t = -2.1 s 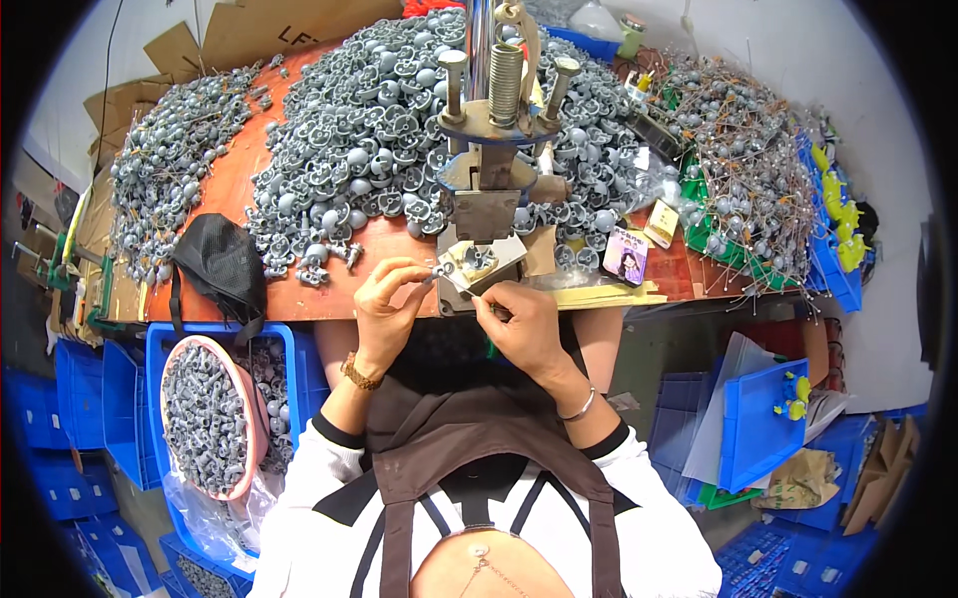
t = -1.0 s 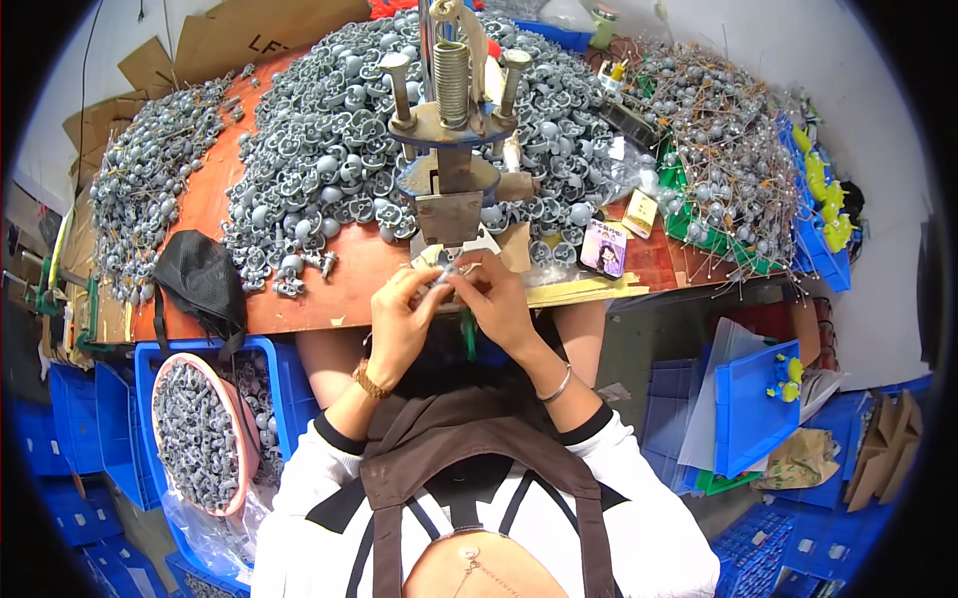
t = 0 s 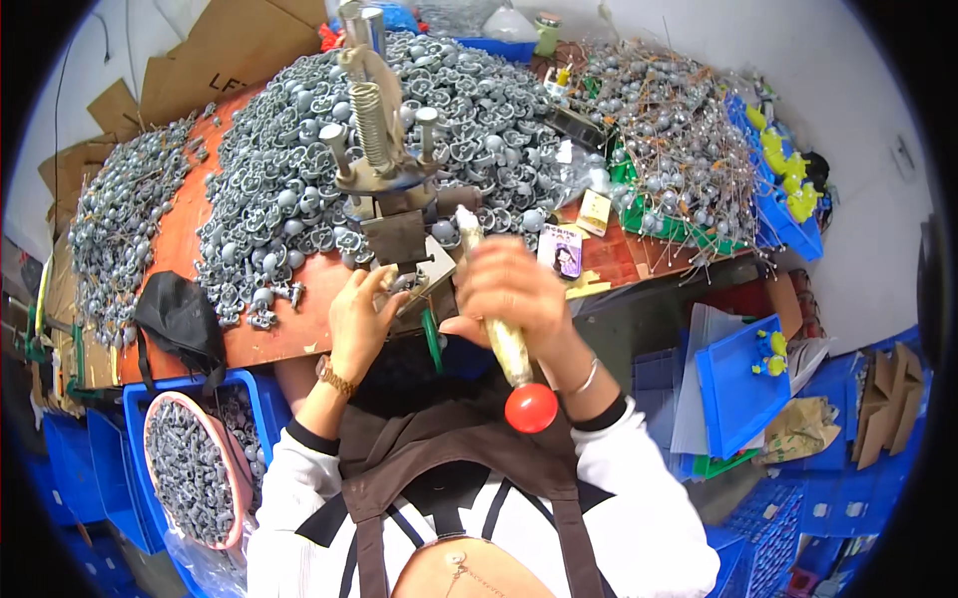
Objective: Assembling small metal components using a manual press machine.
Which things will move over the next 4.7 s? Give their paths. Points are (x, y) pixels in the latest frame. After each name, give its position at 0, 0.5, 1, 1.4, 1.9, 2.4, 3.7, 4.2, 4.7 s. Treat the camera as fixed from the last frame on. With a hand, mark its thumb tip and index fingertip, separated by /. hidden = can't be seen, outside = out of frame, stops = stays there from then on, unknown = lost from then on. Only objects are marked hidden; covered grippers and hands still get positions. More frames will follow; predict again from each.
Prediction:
press lever with red knob: (501, 326) (439, 123) stops
wire with grey ball end: (419, 292) (425, 375) hidden hidden hidden hidden hidden hidden hidden
wire with grey ball end: hidden hidden hidden (563, 189) (553, 232) (525, 290) (512, 309) (408, 327) (415, 327)
grey plastic half shell: (404, 280) (394, 392) hidden hidden hidden hidden hidden hidden hidden
small grey plastic stem: (391, 284) (382, 390) hidden hidden hidden hidden hidden hidden hidden
small grey plastic stem: hidden hidden hidden hidden hidden hidden hidden (346, 301) (380, 301)
left hand: (399, 295)/(390, 287) (382, 389)/(383, 396) (288, 276)/(260, 256) (318, 275)/(312, 252) (305, 257)/(287, 243) (332, 253)/(318, 236) (387, 296)/(382, 256) (345, 305)/(344, 290) (362, 306)/(369, 288)
right hand: (451, 309)/(474, 294) (606, 146)/(610, 147) (599, 146)/(604, 148) (557, 176)/(560, 169) (575, 197)/(548, 196) (548, 254)/(519, 265) (531, 297)/(512, 316) (431, 339)/(439, 349) (431, 338)/(446, 350)

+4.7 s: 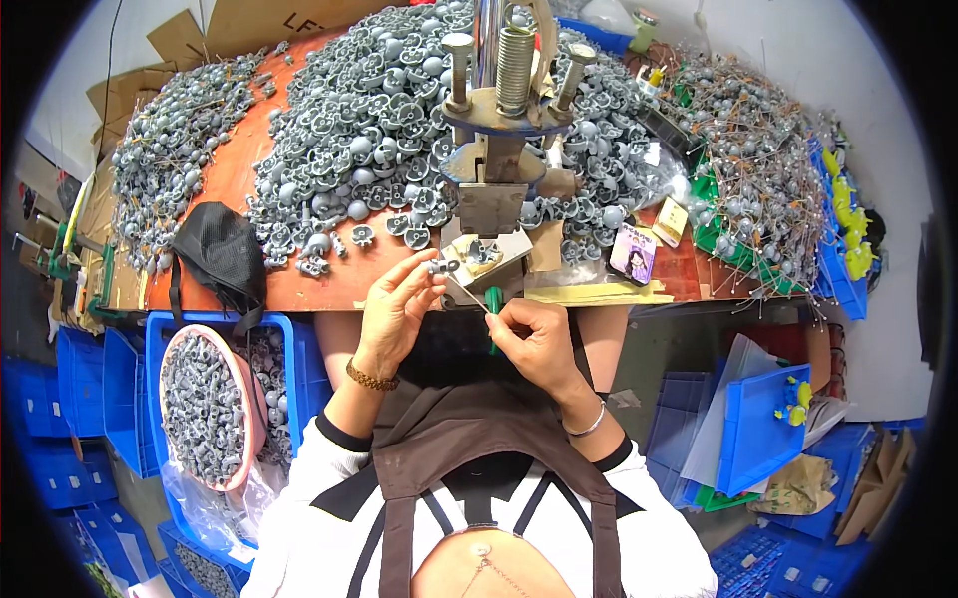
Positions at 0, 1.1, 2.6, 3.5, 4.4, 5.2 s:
wire with grey ball end: (479, 302) (484, 267) (475, 356) hidden hidden hidden
bunch of wires with grey balls: hidden hidden hidden (709, 84) (678, 155) (638, 202)
grey plastic half shell: (485, 251) (485, 251) (438, 366) hidden hidden hidden
small grey plastic stem: (445, 268) (466, 270) (413, 361) hidden hidden hidden
left hand: (426, 271)/(435, 253) (480, 293)/(479, 272) (402, 368)/(401, 372) (415, 349)/(419, 343) (449, 345)/(453, 340) (376, 245)/(369, 230)
right hand: (494, 317)/(506, 331) (487, 272)/(489, 268) (703, 129)/(707, 125) (713, 96)/(711, 92) (687, 160)/(686, 159) (694, 75)/(692, 81)

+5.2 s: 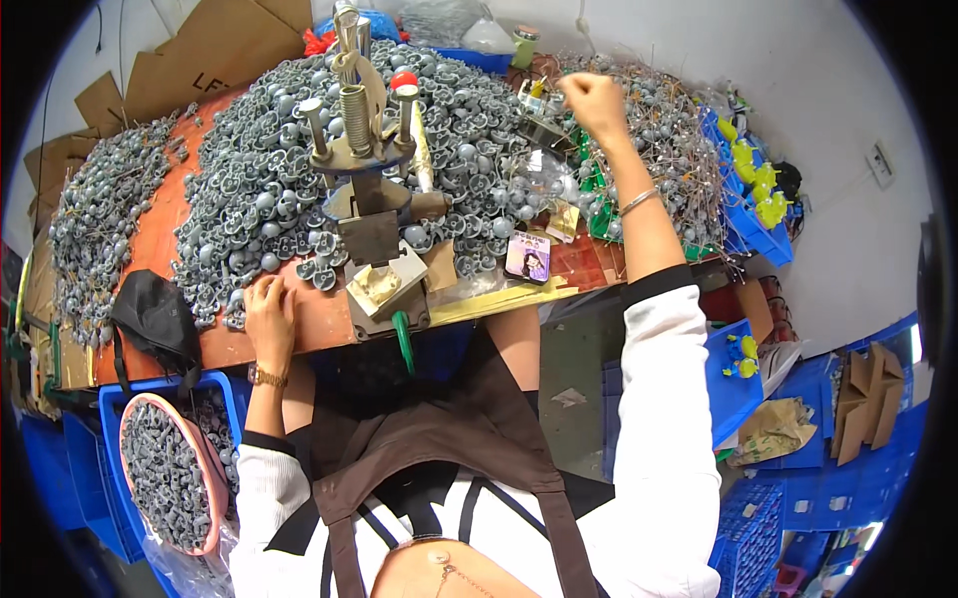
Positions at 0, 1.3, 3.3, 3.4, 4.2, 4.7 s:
wire with grey ball end: hidden (443, 333) (441, 328) (443, 324) (375, 338) (389, 337)
left hand: (292, 292)/(283, 279) (348, 278)/(341, 270) (380, 301)/(372, 276) (358, 305)/(353, 280) (346, 332)/(342, 313) (352, 335)/(347, 311)
right hand: (564, 80)/(564, 86) (443, 348)/(441, 351) (435, 315)/(422, 320) (440, 317)/(428, 322) (389, 343)/(400, 346) (398, 342)/(416, 352)

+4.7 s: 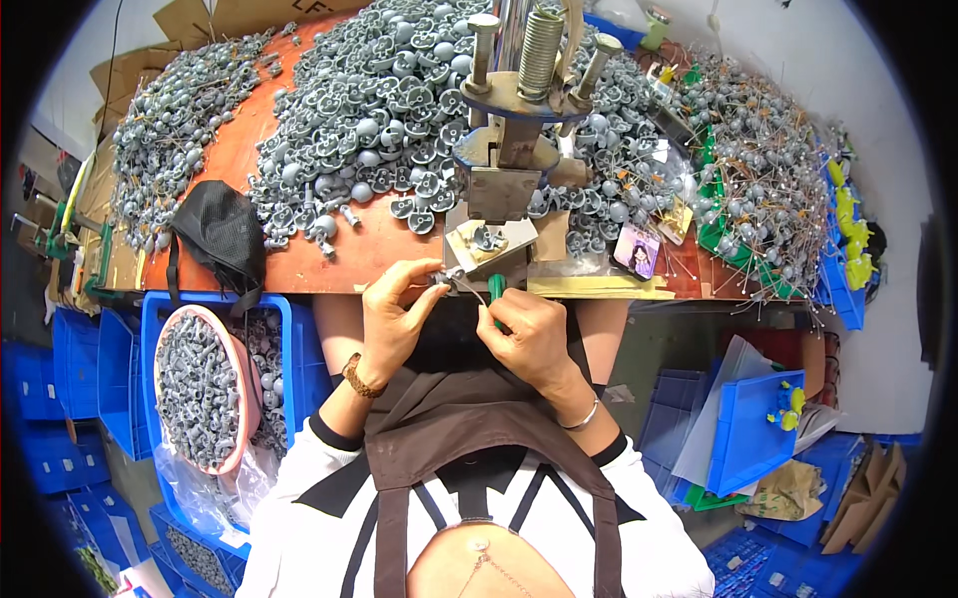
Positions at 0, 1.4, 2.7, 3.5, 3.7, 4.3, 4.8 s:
press lever with red knob: (561, 100) (561, 100) (580, 66) (563, 98) stops
wire with grey ball end: (482, 300) (499, 324) (498, 271) (476, 350) hidden hidden hidden
wire with grey ball end: hidden hidden hidden (676, 101) (717, 67) (627, 268) (610, 319)
grey plastic half shell: (488, 239) (488, 239) (490, 238) (465, 322) hidden hidden hidden
grey plastic half shell: hidden hidden hidden hidden hidden (410, 201) (479, 233)
small grey plastic stem: (448, 277) (484, 294) (472, 241) (448, 332) hidden hidden hidden
left hand: (440, 289)/(441, 263) (455, 296)/(464, 281) (476, 250)/(475, 234) (431, 318)/(427, 318) (357, 237)/(348, 223) (401, 203)/(406, 181) (485, 242)/(472, 223)
right hand: (490, 308)/(507, 323) (500, 281)/(492, 286) (587, 85)/(586, 58) (681, 104)/(680, 109) (714, 72)/(710, 73) (666, 254)/(653, 234) (581, 304)/(568, 296)

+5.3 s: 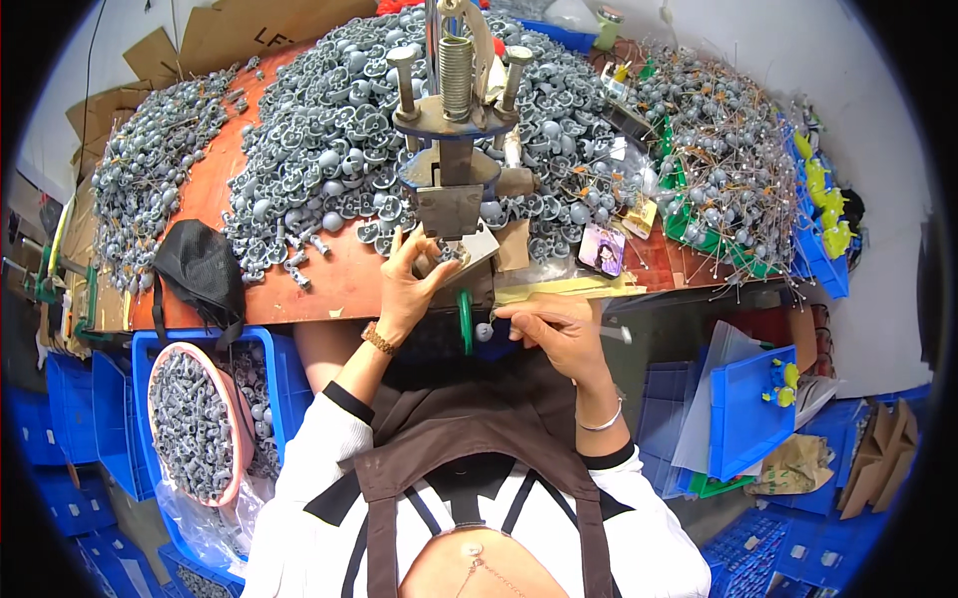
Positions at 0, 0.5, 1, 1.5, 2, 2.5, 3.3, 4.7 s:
wire with grey ball end: (539, 318) (517, 300) (503, 298) (476, 299) (458, 295) (446, 304) (464, 304) (461, 277)
small grey plastic stem: hidden hidden hidden hidden (389, 253) (421, 271) (452, 296) (439, 258)
left hand: (451, 262)/(435, 257) (449, 264)/(439, 242) (452, 262)/(444, 241) (330, 250)/(335, 249) (379, 260)/(384, 241) (415, 278)/(417, 254) (443, 309)/(452, 294) (444, 268)/(445, 252)
right hand: (516, 318)/(506, 314) (520, 300)/(500, 306) (525, 293)/(501, 300) (493, 306)/(482, 301) (472, 304)/(481, 313) (461, 314)/(477, 324) (470, 287)/(461, 291) (533, 118)/(520, 110)

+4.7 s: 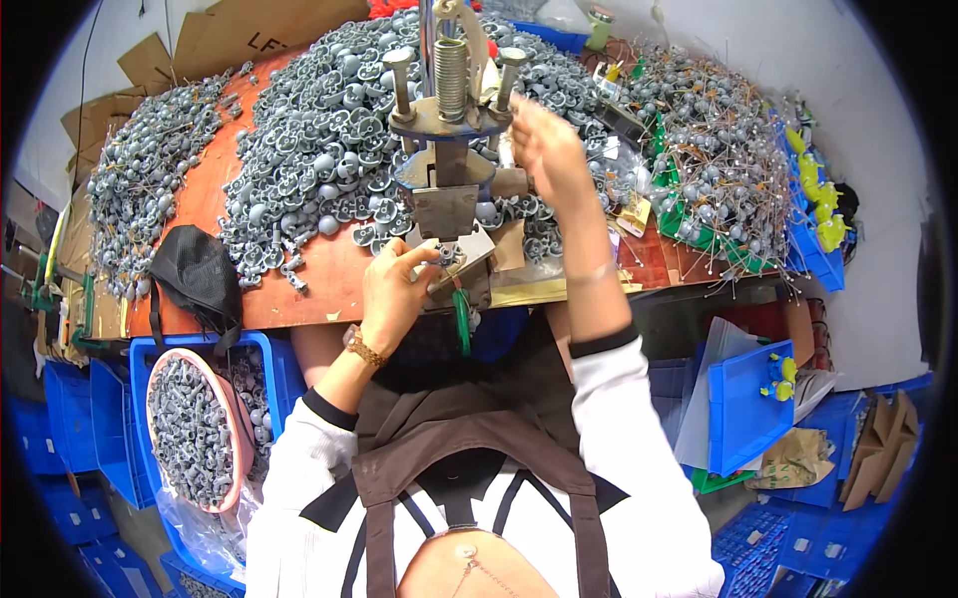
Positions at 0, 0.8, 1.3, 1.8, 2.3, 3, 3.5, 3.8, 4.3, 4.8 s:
wire with grey ball end: (454, 280) (460, 362) hidden hidden hidden hidden hidden hidden hidden hidden
wire with grey ball end: hidden hidden (667, 120) (600, 254) (569, 278) (512, 313) (438, 314) (434, 311) stops
grey plastic half shell: (448, 254) (442, 387) hidden hidden hidden hidden hidden hidden hidden hidden
grey plastic half shell: hidden hidden hidden (303, 232) (443, 258) stops
small grey plastic stem: (431, 262) (419, 383) hidden hidden hidden hidden hidden hidden hidden hidden
small grey plastic stem: hidden hidden hidden hidden hidden hidden (372, 291) (407, 289) (416, 293) (418, 293)
left hand: (436, 271)/(436, 255) (409, 375)/(409, 387) (303, 224)/(288, 214) (310, 225)/(305, 212) (444, 271)/(447, 260) (348, 285)/(357, 255) (367, 284)/(366, 266) (394, 290)/(401, 274) (408, 289)/(410, 277) (412, 290)/(413, 280)
right hand: (520, 120)/(507, 112) (610, 134)/(609, 143) (671, 118)/(649, 104) (599, 261)/(570, 256) (576, 275)/(545, 281) (520, 307)/(498, 302) (454, 320)/(464, 328) (447, 317)/(462, 328) (442, 328)/(455, 336) (441, 323)/(456, 332)

